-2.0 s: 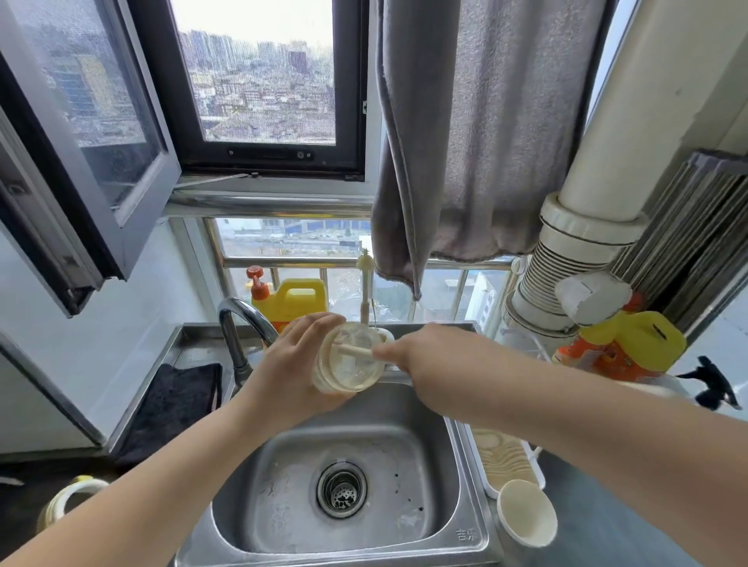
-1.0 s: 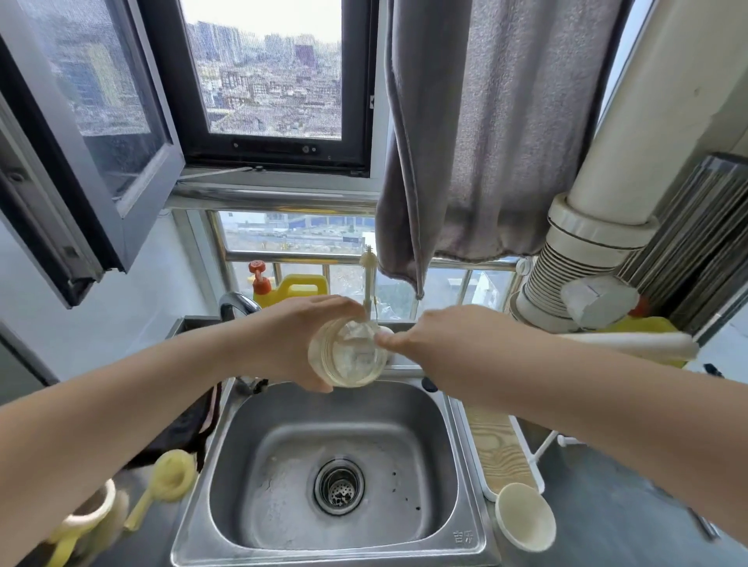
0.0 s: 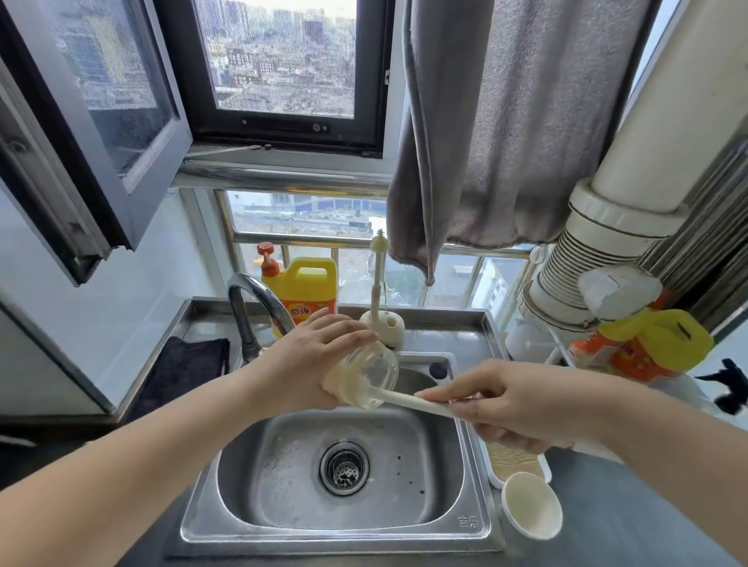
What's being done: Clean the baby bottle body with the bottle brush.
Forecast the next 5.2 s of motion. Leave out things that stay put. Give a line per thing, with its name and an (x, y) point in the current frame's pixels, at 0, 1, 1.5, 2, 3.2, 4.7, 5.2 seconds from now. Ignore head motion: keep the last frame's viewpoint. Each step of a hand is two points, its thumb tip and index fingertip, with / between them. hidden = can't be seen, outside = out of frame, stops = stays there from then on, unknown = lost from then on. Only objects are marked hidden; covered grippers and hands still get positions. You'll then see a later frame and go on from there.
clear baby bottle body: (355, 371) (353, 332) (365, 322) (362, 325) (337, 335) (318, 313) (314, 298)
white long-handled bottle brush: (415, 402) (404, 365) (407, 355) (408, 359) (399, 329) (375, 339) (396, 307)
left hand: (356, 405)/(379, 334) (352, 350)/(369, 299) (363, 339)/(377, 292) (351, 345)/(372, 294) (331, 359)/(357, 290) (310, 345)/(335, 273) (308, 335)/(324, 255)
right hand: (441, 398)/(408, 390) (412, 366)/(382, 355) (415, 357)/(385, 345) (416, 360)/(384, 348) (496, 353)/(420, 328) (415, 353)/(367, 324) (451, 322)/(414, 276)

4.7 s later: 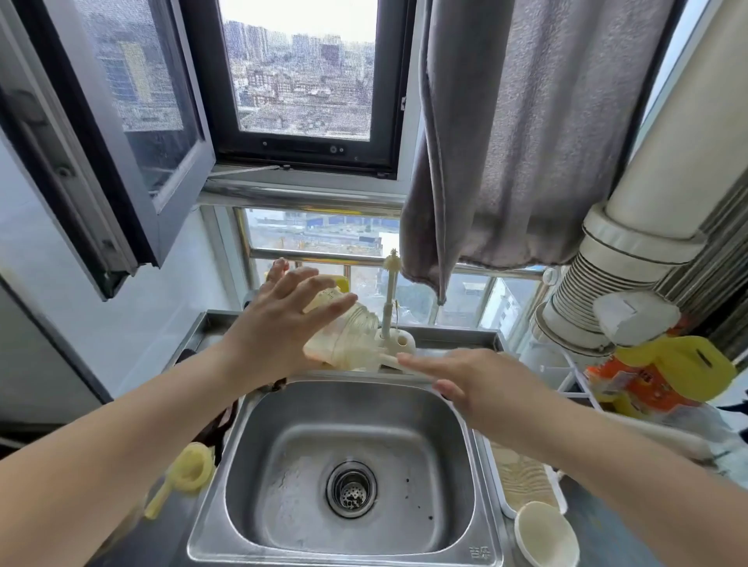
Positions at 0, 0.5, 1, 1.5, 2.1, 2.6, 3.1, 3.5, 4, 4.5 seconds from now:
clear baby bottle body: (333, 332) (329, 317) (352, 313) (332, 351) (359, 374) (335, 341) (365, 368) (359, 363) (337, 318) (336, 313)
white long-handled bottle brush: (389, 360) (411, 329) (400, 343) (417, 346) (381, 343) (398, 326) (382, 312) (381, 310) (415, 311) (404, 310)
left hand: (324, 363)/(350, 293) (322, 353)/(340, 275) (332, 352)/(366, 283) (332, 373)/(326, 303) (378, 391)/(342, 358) (365, 341)/(348, 340) (390, 365)/(370, 356) (386, 364)/(359, 348) (321, 310)/(361, 301) (361, 332)/(366, 312)
right hand: (429, 375)/(381, 345) (465, 345)/(429, 299) (441, 356)/(398, 326) (446, 384)/(417, 338) (428, 393)/(391, 328) (437, 402)/(409, 333) (425, 370)/(398, 316) (423, 384)/(393, 319) (449, 363)/(424, 313) (435, 365)/(416, 309)

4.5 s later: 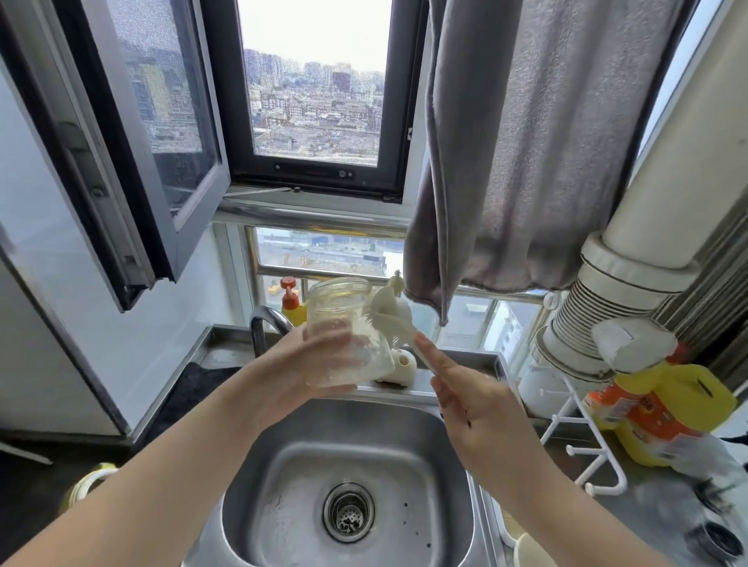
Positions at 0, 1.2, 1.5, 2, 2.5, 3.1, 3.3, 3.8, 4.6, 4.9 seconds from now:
clear baby bottle body: (341, 331) (359, 353) (338, 343) (363, 348) (346, 315) (357, 345) (349, 347) (345, 324) (346, 322) (337, 324)
white long-handled bottle brush: (406, 330) (360, 306) (390, 309) (367, 302) (413, 290) (372, 306) (390, 305) (407, 285) (412, 293) (407, 320)
left hand: (364, 349)/(369, 330) (381, 376)/(373, 333) (368, 366)/(353, 324) (378, 369)/(378, 323) (324, 321)/(366, 308) (378, 376)/(366, 328) (356, 378)/(357, 324) (355, 366)/(358, 313) (346, 341)/(365, 316) (335, 338)/(358, 313)
right hand: (434, 384)/(417, 329) (417, 345)/(383, 294) (441, 343)/(407, 295) (434, 329)/(388, 291) (453, 335)/(430, 290) (436, 352)/(389, 306) (460, 342)/(412, 299) (459, 315)/(426, 272) (447, 332)/(426, 285) (453, 360)/(419, 314)

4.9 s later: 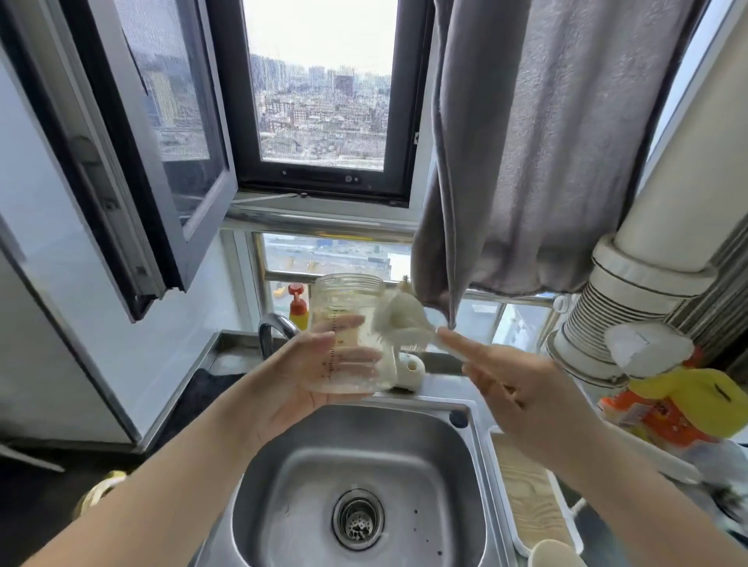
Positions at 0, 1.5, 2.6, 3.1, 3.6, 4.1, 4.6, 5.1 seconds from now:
clear baby bottle body: (348, 334) (340, 301) (353, 305) (341, 317) (354, 344) (369, 337) (366, 316) (359, 315)
white long-handled bottle brush: (420, 330) (389, 350) (374, 356) (419, 317) (422, 352) (405, 305) (377, 375) (437, 319)
left hand: (348, 350)/(368, 322) (355, 327)/(380, 324) (349, 302)/(363, 317) (322, 315)/(363, 313) (352, 334)/(386, 340) (366, 319)/(390, 326) (356, 306)/(379, 328) (348, 321)/(369, 305)
right hand: (467, 370)/(433, 325) (451, 394)/(404, 341) (441, 403)/(389, 351) (461, 362)/(432, 311) (476, 393)/(433, 337) (461, 355)/(420, 311) (451, 416)/(395, 364) (477, 364)/(453, 313)

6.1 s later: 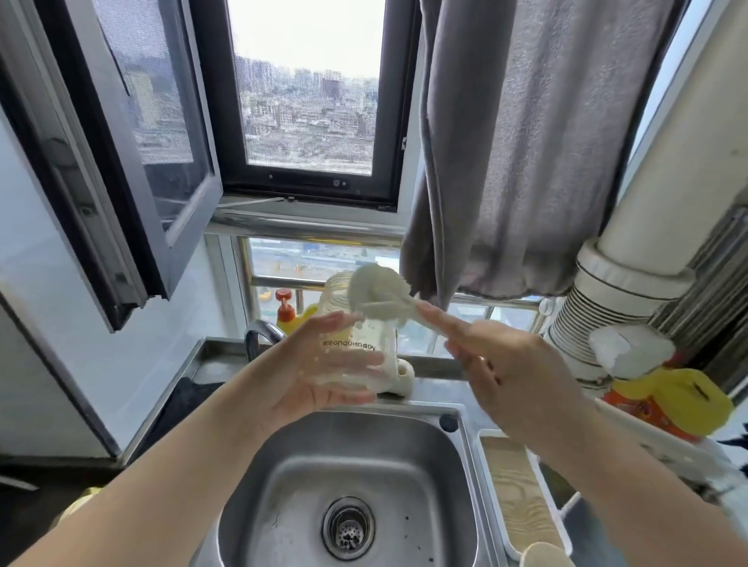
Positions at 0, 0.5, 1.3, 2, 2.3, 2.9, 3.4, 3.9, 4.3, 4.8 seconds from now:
clear baby bottle body: (355, 337) (354, 302) (357, 335) (355, 343) (347, 352) (352, 316) (336, 325) (330, 338) (346, 351) (356, 344)
white long-handled bottle brush: (401, 303) (371, 339) (410, 327) (407, 309) (417, 331) (369, 352) (390, 352) (415, 362) (415, 340) (409, 310)
left hand: (360, 335)/(373, 321) (342, 317)/(372, 318) (340, 300)/(381, 319) (357, 330)/(380, 330) (344, 341)/(371, 346) (345, 315)/(369, 337) (325, 328)/(369, 337) (319, 337)/(361, 330) (347, 344)/(368, 342) (360, 333)/(375, 332)
right hand: (453, 343)/(422, 289) (430, 385)/(386, 342) (467, 369)/(431, 315) (455, 362)/(422, 303) (470, 367)/(434, 309) (433, 401)/(381, 348) (450, 400)/(401, 347) (458, 395)/(421, 344) (467, 378)/(428, 316) (463, 350)/(424, 295)

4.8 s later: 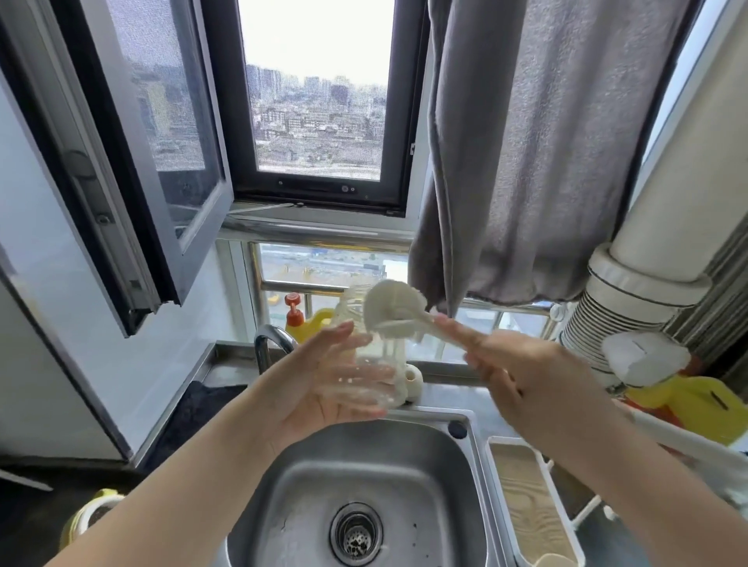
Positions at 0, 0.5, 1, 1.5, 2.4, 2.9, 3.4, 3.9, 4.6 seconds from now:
clear baby bottle body: (365, 352) (357, 337) (357, 356) (351, 336) (366, 350) (336, 358) (357, 370) (349, 345) (356, 377)
white long-handled bottle brush: (417, 318) (430, 331) (389, 365) (398, 391) (405, 335) (422, 370) (409, 339) (366, 417) (406, 346)
left hand: (369, 341)/(383, 339) (337, 335)/(379, 339) (350, 348)/(390, 352) (347, 343)/(371, 338) (344, 335)/(380, 337) (326, 362)/(372, 339) (364, 371)/(382, 354) (351, 321)/(363, 339) (332, 318)/(374, 322)
right hand: (472, 359)/(432, 304) (471, 379)/(440, 329) (440, 403)/(394, 358) (459, 436)/(403, 386) (457, 386)/(419, 335) (475, 411)/(435, 355) (459, 390)/(421, 334) (435, 453)/(381, 407) (449, 391)/(424, 338)

